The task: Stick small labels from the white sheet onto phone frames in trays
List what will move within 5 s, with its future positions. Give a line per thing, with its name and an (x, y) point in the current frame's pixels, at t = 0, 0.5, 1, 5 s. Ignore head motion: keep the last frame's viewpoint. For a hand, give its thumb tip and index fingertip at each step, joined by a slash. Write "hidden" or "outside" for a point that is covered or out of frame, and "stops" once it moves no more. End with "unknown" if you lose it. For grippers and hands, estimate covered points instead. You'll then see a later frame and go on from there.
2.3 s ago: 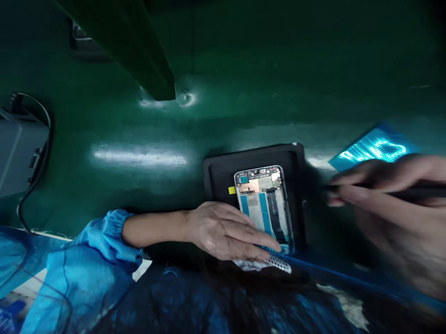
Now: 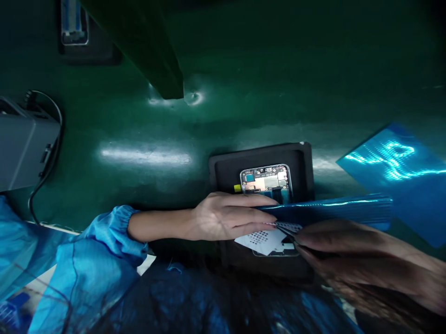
black tray with phone frame: (263, 195) (263, 195) (263, 195) outside
white label sheets with blue film: (275, 232) (274, 232) (274, 240) (261, 202)
left hand: (265, 221)/(273, 220) (258, 222)/(265, 223) (268, 233)/(267, 234) (240, 191)/(236, 190)
right hand: (323, 267)/(307, 267) (323, 251)/(310, 259) unknown

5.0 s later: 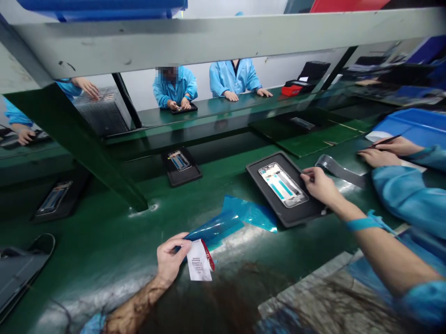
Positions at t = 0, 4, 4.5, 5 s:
black tray with phone frame: (284, 187) (166, 191) stops
white label sheets with blue film: (203, 247) hidden hidden (230, 289)
black tweezers: hidden (229, 219) (229, 224) (235, 234)
right hand: (294, 167)/(304, 175) (215, 230)/(221, 228) (216, 232)/(220, 232) (219, 239)/(222, 242)

